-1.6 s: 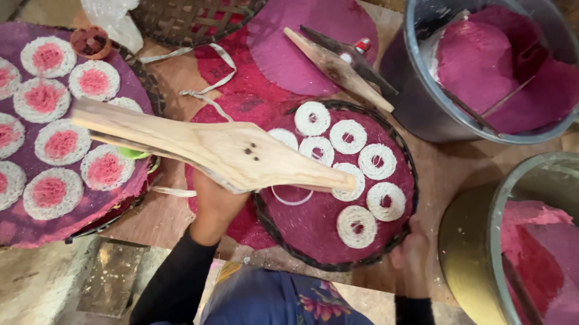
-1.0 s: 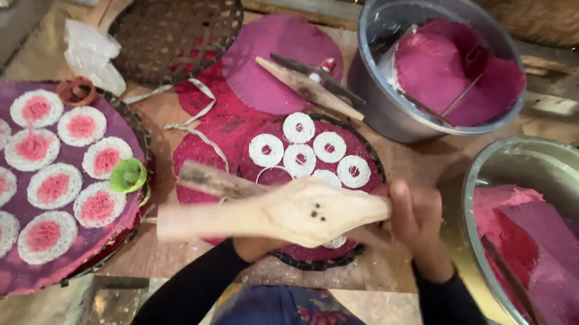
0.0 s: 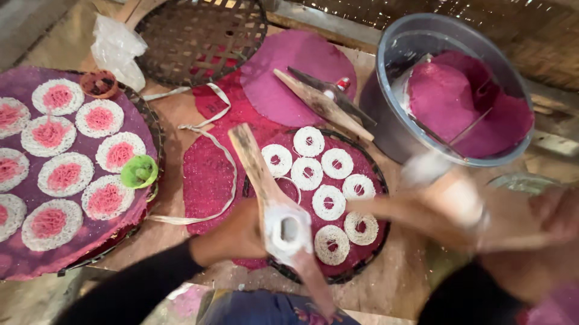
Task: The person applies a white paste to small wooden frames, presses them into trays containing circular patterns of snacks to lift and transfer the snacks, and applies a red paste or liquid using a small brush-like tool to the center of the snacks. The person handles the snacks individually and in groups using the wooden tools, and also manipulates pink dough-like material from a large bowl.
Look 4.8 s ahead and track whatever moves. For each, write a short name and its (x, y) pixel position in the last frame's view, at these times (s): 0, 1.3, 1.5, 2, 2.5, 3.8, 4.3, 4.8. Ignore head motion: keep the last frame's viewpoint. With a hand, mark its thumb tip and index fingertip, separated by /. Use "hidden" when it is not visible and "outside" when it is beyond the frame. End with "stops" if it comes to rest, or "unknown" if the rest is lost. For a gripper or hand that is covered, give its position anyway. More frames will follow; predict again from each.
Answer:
light wooden press plunger: (443, 212) (264, 87) (257, 85) (230, 95) (263, 112) (249, 103) (312, 222) (417, 216)
wooden-handled brass press barrel: (286, 230) (300, 134) (291, 136) (286, 161) (298, 165) (220, 158) (222, 145) (294, 189)
wooden-handled spatula knife: (434, 137) (410, 118) (391, 173) (339, 190) (322, 163) (437, 117) (435, 143) (435, 143)
left hand: (294, 254)/(303, 223) (315, 141)/(276, 106) (309, 140)/(274, 111) (287, 135)/(286, 126) (314, 160)/(279, 137) (280, 138)/(267, 118) (247, 188)/(255, 164) (304, 190)/(300, 172)
right hand: (434, 205)/(443, 190) (445, 160)/(438, 135) (444, 213)/(434, 178) (368, 218)/(354, 188) (326, 206)/(333, 185) (450, 144)/(448, 134) (359, 201)/(341, 200) (423, 236)/(427, 188)

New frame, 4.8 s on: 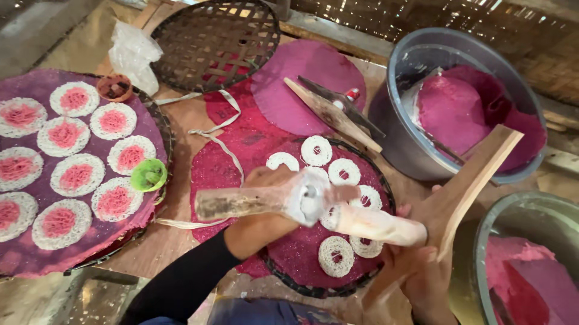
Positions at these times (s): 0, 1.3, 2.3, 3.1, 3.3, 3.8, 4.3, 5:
light wooden press plunger: (427, 232) (342, 189) (307, 195) (316, 195) (297, 192) (340, 193) (279, 197) (250, 188)
wooden-handled brass press barrel: (303, 199) (304, 200) (282, 203) (288, 198) (273, 198) (314, 202) (287, 209) (240, 222)
white plastic ring mold: (284, 207) (284, 207) (284, 207) (284, 207) (284, 207) (284, 207) (286, 216) (288, 226)
left hand: (313, 200)/(310, 182) (209, 111)/(292, 92) (227, 136)/(240, 154) (237, 141)/(243, 159) (215, 136)/(225, 158) (198, 152)/(259, 124) (287, 211)/(272, 177) (268, 213)/(250, 183)
right hand: (433, 253)/(437, 204) (379, 209)/(353, 218) (341, 215)/(337, 223) (340, 214)/(360, 225) (319, 209)/(331, 219) (361, 209)/(356, 231) (299, 230)/(298, 211) (275, 234)/(280, 213)

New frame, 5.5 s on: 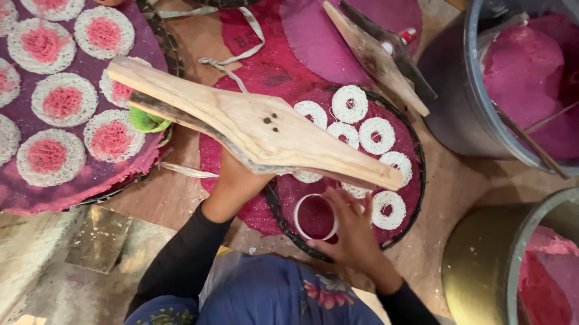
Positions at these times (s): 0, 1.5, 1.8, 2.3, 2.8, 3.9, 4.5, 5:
light wooden press plunger: (262, 126) (431, 188) (417, 259) outside (407, 59) (346, 73) (351, 51) (409, 37)
wooden-handled brass press barrel: (249, 162) (395, 195) (353, 211) (362, 229) (356, 199) (370, 155) (337, 151) (414, 110)
wooden-handled spatula knife: (529, 143) (529, 143) (529, 143) (529, 143) hidden (492, 88) (545, 58) (483, 115)
white plastic ring mold: (316, 218) (321, 190) stops
left hand: (289, 162)/(275, 131) (377, 178)/(387, 164) (330, 236)/(343, 217) (365, 252)/(394, 173) (344, 161)/(350, 118) (328, 123)/(324, 100) (341, 104)/(324, 89) (461, 112)/(425, 67)
right hand: (310, 246)/(330, 193) (451, 115)/(449, 94) (437, 252)/(480, 282) outside (520, 81)/(542, 65) (502, 86)/(504, 85) (564, 80)/(553, 70) (497, 176)/(515, 146)

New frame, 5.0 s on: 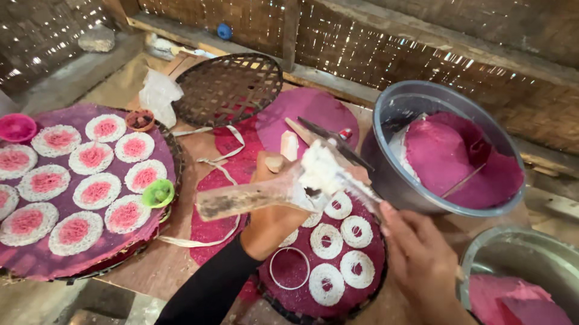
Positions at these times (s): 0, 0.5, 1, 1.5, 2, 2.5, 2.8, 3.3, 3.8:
light wooden press plunger: (288, 151) (261, 148) (270, 140) (273, 134) (315, 281) (421, 286) (419, 309) (388, 324) (353, 290)
wooden-handled brass press barrel: (303, 190) (306, 209) (295, 188) (280, 179) (240, 196) (304, 241) (309, 266) (310, 305) (301, 285)
wooden-handled spatula knife: (357, 188) (344, 218) (362, 225) (388, 217) (448, 193) stops
left hand: (332, 187)/(301, 165) (307, 187)/(305, 177) (305, 172)/(276, 158) (291, 180)/(271, 170) (319, 211)/(317, 185) (314, 255)/(312, 235) (314, 279)/(318, 252) outside/(318, 308) (316, 317)/(320, 280)
right hand: (389, 230)/(387, 205) (362, 247)/(340, 208) (379, 261)/(379, 242) (411, 255)/(410, 251) (338, 214)/(291, 221) (437, 293)/(420, 248) outside/(452, 271) outside/(375, 284) outside/(359, 270)

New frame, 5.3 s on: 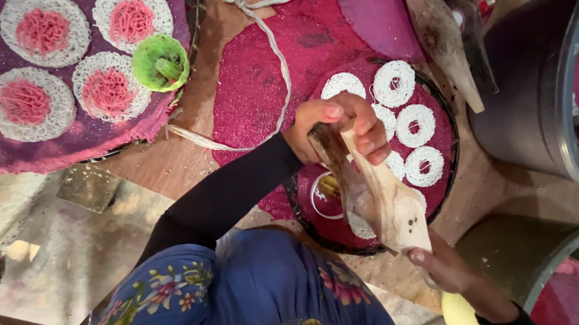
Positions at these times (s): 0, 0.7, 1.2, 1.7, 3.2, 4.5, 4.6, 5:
light wooden press plunger: (394, 204) (408, 213) (382, 205) (460, 206) outside outside stops
wooden-handled brass press barrel: (353, 191) (365, 197) (342, 197) (409, 192) outside outside stops
dark wooden press with red nozzle: (448, 45) (448, 45) (448, 45) (448, 45) (448, 45) (403, 110) (398, 118) (374, 130)
white plastic ring mold: (331, 196) (331, 196) (331, 196) (331, 196) (449, 263) (429, 258) stops
left hand: (333, 116)/(354, 138) (357, 112)/(357, 131) (322, 96)/(330, 119) (389, 230)/(417, 204) outside outside outside (288, 13)/(307, 52)
right hand: (415, 252)/(403, 230) (420, 257)/(414, 256) (392, 242)/(390, 258) (462, 270)/(425, 247) (427, 245)/(479, 249) (447, 154)/(416, 154) (444, 151)/(412, 156) (410, 148)/(400, 166)

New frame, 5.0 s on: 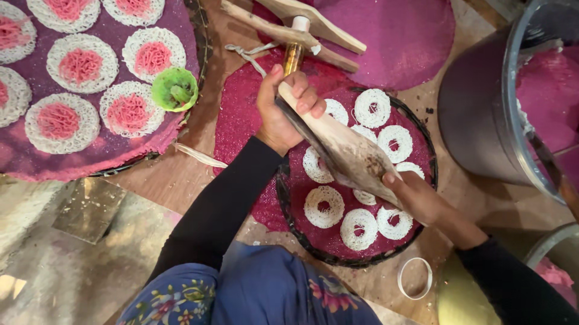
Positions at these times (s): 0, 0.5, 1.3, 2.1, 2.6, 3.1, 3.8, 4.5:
dark wooden press with red nozzle: (353, 158) (349, 152) (380, 160) (366, 200) (354, 206) (370, 191) (505, 269) (537, 199)
small woven tray with magenta liner: (356, 178) (356, 178) (356, 178) (356, 178) (356, 178) (356, 178) (363, 182) (367, 197)
left hand: (274, 63)/(290, 93) (266, 60)/(285, 95) (292, 58)/(308, 95) (293, 94)/(304, 127) (287, 120)/(299, 145) (273, 92)/(329, 121) (310, 134)/(299, 126) (295, 224)/(284, 207)
right hand: (386, 173)/(381, 191) (379, 174)/(384, 185) (415, 183)/(412, 184) (408, 219)/(386, 232) (386, 222)/(385, 248) (419, 247)/(391, 229) (425, 276)/(431, 263) (454, 220)/(465, 212)

